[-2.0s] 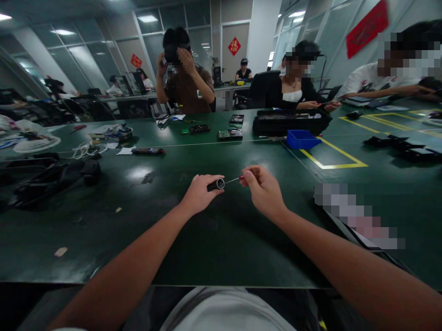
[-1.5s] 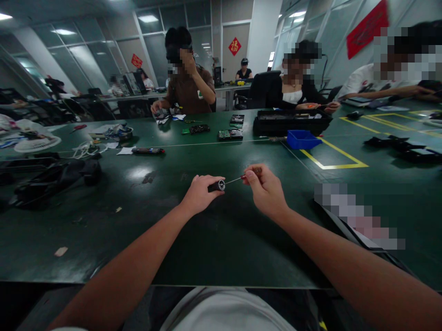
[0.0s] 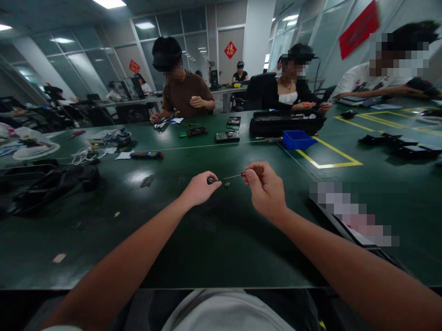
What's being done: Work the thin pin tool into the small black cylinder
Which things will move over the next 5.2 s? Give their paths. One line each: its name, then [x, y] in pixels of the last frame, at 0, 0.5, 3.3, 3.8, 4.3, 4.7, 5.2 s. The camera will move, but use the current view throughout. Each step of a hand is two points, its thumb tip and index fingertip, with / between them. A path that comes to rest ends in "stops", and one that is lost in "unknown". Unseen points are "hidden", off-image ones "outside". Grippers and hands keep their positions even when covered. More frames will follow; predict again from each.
small black cylinder with silver rim: [211, 180] hidden hidden hidden hidden [166, 174] [212, 181]
thin pin tool with red handle: [238, 175] [240, 174] [234, 178] [235, 178] [235, 178] [234, 181] [237, 184]
left hand: [220, 182]/[217, 182] [235, 185]/[227, 182] unknown
right hand: [247, 170]/[245, 171] [250, 169]/[247, 170] [240, 173]/[238, 174] [240, 174]/[237, 175] [239, 174]/[237, 174] [237, 175]/[236, 176] [241, 174]/[239, 178]

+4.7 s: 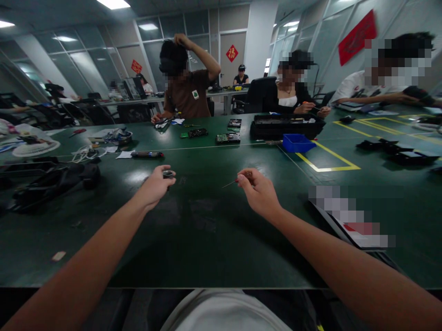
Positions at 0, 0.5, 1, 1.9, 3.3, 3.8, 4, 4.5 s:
small black cylinder with silver rim: [168, 174] [213, 182] [215, 187] stops
left hand: [176, 181]/[172, 167] [219, 189]/[220, 176] [219, 193]/[222, 180] stops
right hand: [239, 176]/[237, 177] [242, 175]/[240, 179] [241, 177]/[238, 176] [240, 177]/[237, 180] [247, 168]/[244, 174] [243, 172]/[240, 176] [239, 173]/[239, 179] [238, 179]/[235, 181]

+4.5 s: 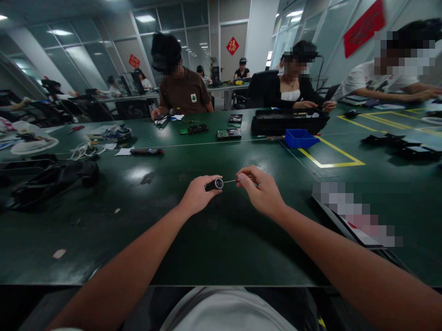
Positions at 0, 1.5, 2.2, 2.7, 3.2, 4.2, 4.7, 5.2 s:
small black cylinder with silver rim: [215, 185] [216, 187] [215, 184] [215, 185] [215, 186] [214, 184] [214, 185] [209, 178]
small round metal insert: [219, 184] [220, 186] [220, 183] [219, 184] [219, 185] [218, 183] [219, 185] [221, 194]
left hand: [219, 191]/[222, 177] [221, 191]/[225, 179] [221, 190]/[223, 177] [220, 191]/[223, 178] [220, 191]/[223, 178] [218, 189]/[222, 177] [217, 190]/[221, 179] [215, 183]/[216, 171]
right hand: [239, 176]/[236, 178] [247, 164]/[243, 172] [245, 167]/[243, 172] [240, 175]/[238, 174] [243, 173]/[238, 176] [246, 166]/[242, 171] stops

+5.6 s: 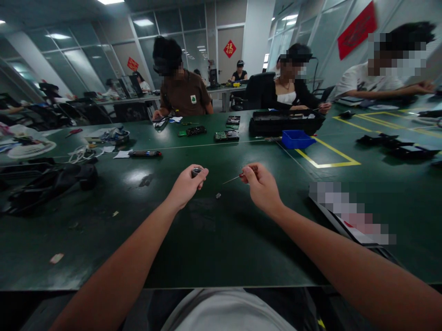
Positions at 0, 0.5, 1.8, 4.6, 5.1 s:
small black cylinder with silver rim: [196, 172] [216, 192] hidden hidden hidden
left hand: [208, 170]/[206, 172] [226, 197]/[220, 192] unknown

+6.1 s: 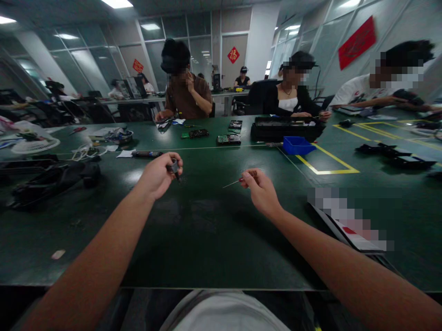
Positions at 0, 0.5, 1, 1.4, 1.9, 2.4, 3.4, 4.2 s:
small black cylinder with silver rim: [173, 168] [211, 188] stops
small round metal insert: hidden hidden [217, 187] [218, 187] [219, 189] [218, 189] [218, 188] [225, 194]
left hand: [175, 165]/[178, 160] [213, 191]/[216, 182] [219, 194]/[222, 184] [220, 193]/[222, 182] [221, 195]/[222, 185] [221, 195]/[222, 185] [220, 195]/[221, 184] [217, 193]/[218, 184]

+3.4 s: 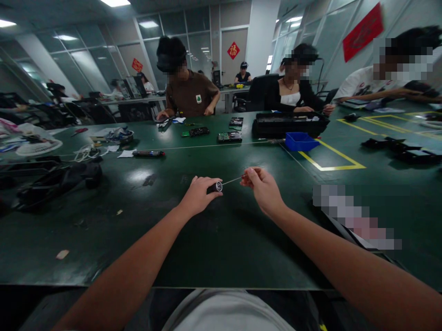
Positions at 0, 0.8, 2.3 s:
small round metal insert: [219, 187] [227, 193] hidden
left hand: [221, 193]/[222, 182] [218, 192]/[219, 182] [222, 183]/[221, 184]

